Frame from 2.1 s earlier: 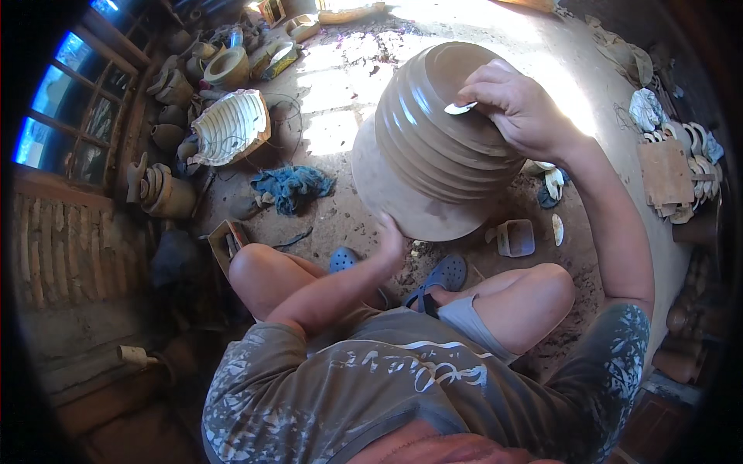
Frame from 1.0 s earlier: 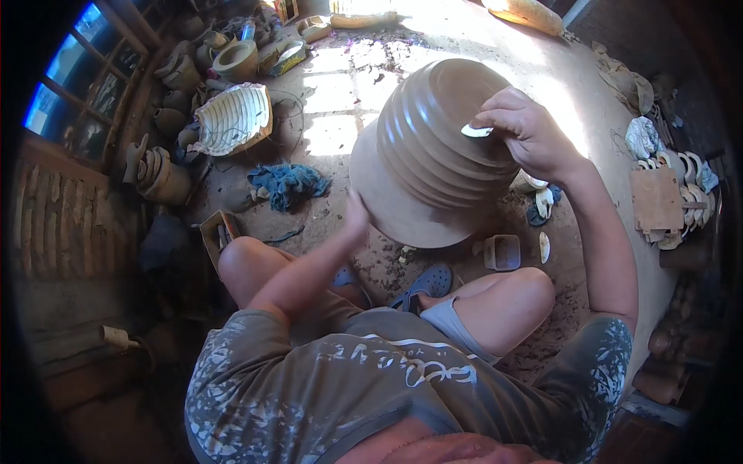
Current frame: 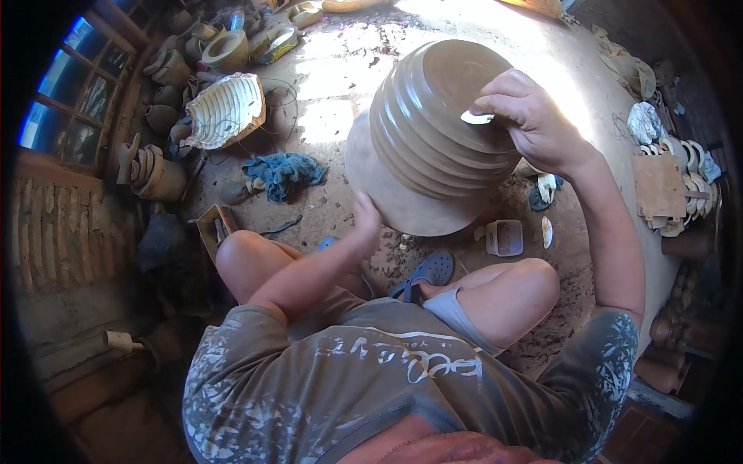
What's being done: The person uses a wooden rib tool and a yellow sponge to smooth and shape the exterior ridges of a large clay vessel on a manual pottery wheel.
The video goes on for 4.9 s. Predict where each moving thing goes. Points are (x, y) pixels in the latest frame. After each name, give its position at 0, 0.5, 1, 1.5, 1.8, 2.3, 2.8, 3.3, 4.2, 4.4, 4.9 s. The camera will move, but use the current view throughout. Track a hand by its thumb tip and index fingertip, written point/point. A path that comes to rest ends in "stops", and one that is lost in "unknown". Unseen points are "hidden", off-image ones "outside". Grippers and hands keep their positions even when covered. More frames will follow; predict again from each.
small flat rib tool: (476, 117) (495, 129) (425, 62) (482, 125) (595, 29) (560, 40) (523, 54) (486, 71) (488, 44) (446, 50) (466, 125)
left hand: (363, 187)/(370, 191) (361, 176)/(354, 180) (364, 196)/(361, 198) (369, 192)/(357, 195) (382, 202)/(371, 205) (384, 203)/(373, 210) (384, 204)/(376, 209) (387, 209)/(382, 216) (393, 215)/(394, 225) (369, 194)/(372, 197) (386, 215)/(400, 220)
right hand: (507, 109)/(482, 109) (520, 120)/(498, 118) (441, 67)/(430, 60) (503, 120)/(492, 117) (583, 36)/(568, 24) (504, 50)/(496, 40) (514, 62)/(512, 58) (494, 79)/(489, 74) (503, 54)/(481, 44) (466, 56)/(450, 49) (488, 123)/(471, 122)

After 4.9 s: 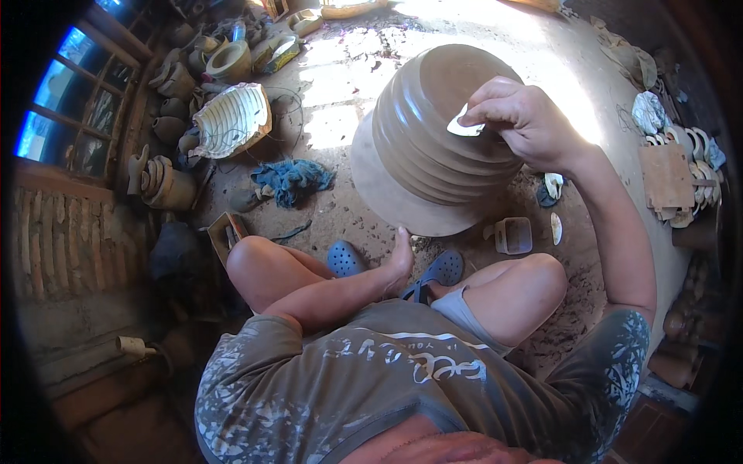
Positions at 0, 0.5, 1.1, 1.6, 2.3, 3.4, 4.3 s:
large ridged clay vessel: (446, 128) (437, 123) (437, 125) (438, 118) (453, 124) (464, 121) (469, 125)
small flat rib tool: (463, 125) (463, 118) (474, 123) (506, 113) (538, 104) (548, 105) (553, 113)
left hand: (394, 218)/(408, 222) (364, 192)/(373, 203) (357, 182)/(362, 186) (348, 151)/(352, 154) (406, 227)/(404, 234) (417, 228)/(417, 240) (377, 198)/(381, 201)
right hand: (486, 122)/(468, 123) (489, 112)/(468, 114) (498, 117)/(481, 119) (543, 103)/(528, 93) (539, 114)/(535, 102) (546, 116)/(547, 113) (551, 123)/(547, 122)

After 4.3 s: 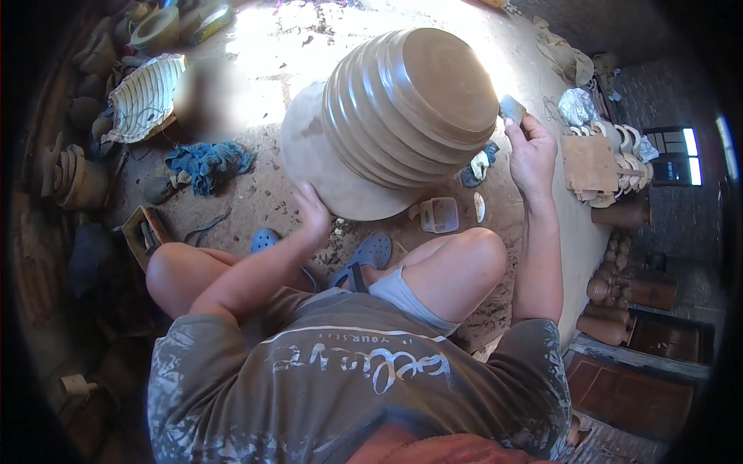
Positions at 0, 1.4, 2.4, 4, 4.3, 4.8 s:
small flat rib tool: (512, 110) (511, 126) (506, 130) (504, 124) (501, 116) (504, 123)
left hand: (308, 180)/(309, 183) (289, 150)/(294, 159) (292, 167)/(297, 171) (331, 208)/(331, 216) (299, 171)/(300, 174) (322, 194)/(320, 203)
right hand: (509, 118)/(503, 117) (506, 134)/(505, 126) (503, 140)/(504, 129) (505, 141)/(503, 129) (505, 131)/(501, 117) (502, 136)/(502, 125)

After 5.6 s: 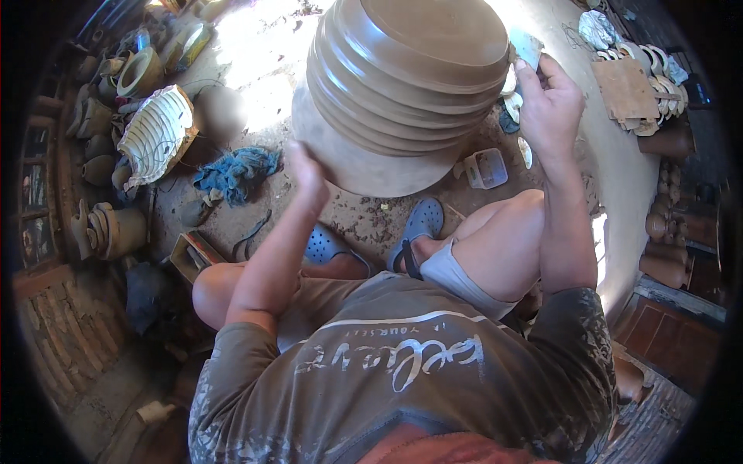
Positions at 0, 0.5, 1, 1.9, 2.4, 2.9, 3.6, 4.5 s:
round pottery wheel: (353, 166) (351, 168) (351, 164) (354, 164) (353, 164) (367, 160) (368, 160) (361, 162)
small flat rib tool: (526, 48) (526, 62) (525, 61) (517, 60) (575, 34) outside outside (377, 20)
left hand: (295, 143)/(306, 148) (309, 154)/(321, 155) (303, 149)/(314, 152) (310, 150)/(313, 159) (342, 176)/(323, 175) (344, 168)/(330, 169) (349, 177)/(352, 174) (287, 141)/(300, 142)
right hand: (520, 64)/(520, 50) (520, 77)/(521, 63) (522, 75)/(521, 62) (518, 78)/(516, 67) (573, 58)/(561, 46) outside outside (391, 26)/(378, 18)

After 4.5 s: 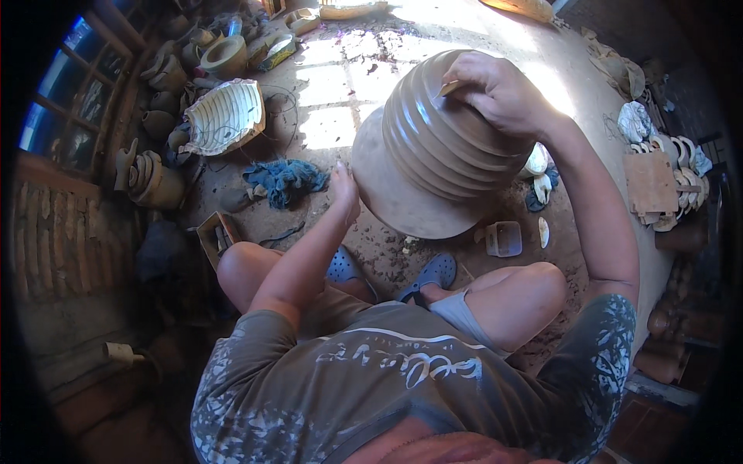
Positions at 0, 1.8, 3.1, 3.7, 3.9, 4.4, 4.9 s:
large ridged clay vessel: (453, 130) (448, 119) (437, 120) (355, 132) (337, 143) (358, 155) (434, 131)
round pottery wheel: (399, 204) (401, 204) (392, 205) (433, 213) (432, 213) (454, 215) (408, 223)
small flat rib tool: (449, 87) hidden hidden (465, 181) (468, 178) (474, 169) (576, 114)
left hand: (343, 165)/(352, 171) (377, 202)/(373, 209) (361, 193)/(362, 198) (350, 193)/(340, 189) (342, 197)/(334, 194) (341, 201)/(339, 198) (341, 179)/(346, 181)
right hand: (458, 95)/(450, 86) (557, 77)/(555, 72) (564, 127)/(563, 130) (476, 181)/(477, 182) (459, 180)/(461, 175) (478, 164)/(476, 163) (563, 114)/(559, 100)

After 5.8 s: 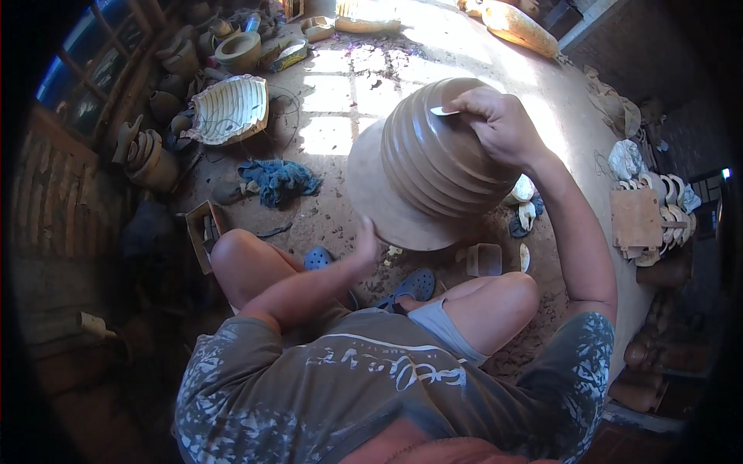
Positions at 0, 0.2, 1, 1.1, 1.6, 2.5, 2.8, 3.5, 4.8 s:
large ridged clay vessel: (447, 151) (440, 150) (434, 147) (439, 151) (429, 147) (451, 147) (447, 151) (441, 147) (457, 148)
round pottery wheel: (392, 217) (387, 220) (378, 221) (382, 220) (379, 225) (387, 216) stops
small flat rib tool: (445, 110) (441, 120) (464, 133) (473, 140) (477, 141) (506, 92) (521, 105) (553, 137) (542, 148)
left hand: (367, 216)/(373, 223) (356, 209)/(364, 212) (345, 188)/(351, 198) (369, 219)/(374, 231) (342, 179)/(336, 180) (379, 227)/(373, 231) (351, 190)/(350, 196) (345, 168)/(347, 173) (401, 240)/(397, 253)
right hand: (469, 113)/(451, 107) (471, 120)/(451, 116) (491, 134)/(475, 132) (494, 138)/(479, 137) (496, 137)/(482, 138) (509, 99)/(503, 90) (480, 91)/(469, 82) (547, 148)/(543, 135) (539, 155)/(539, 146)

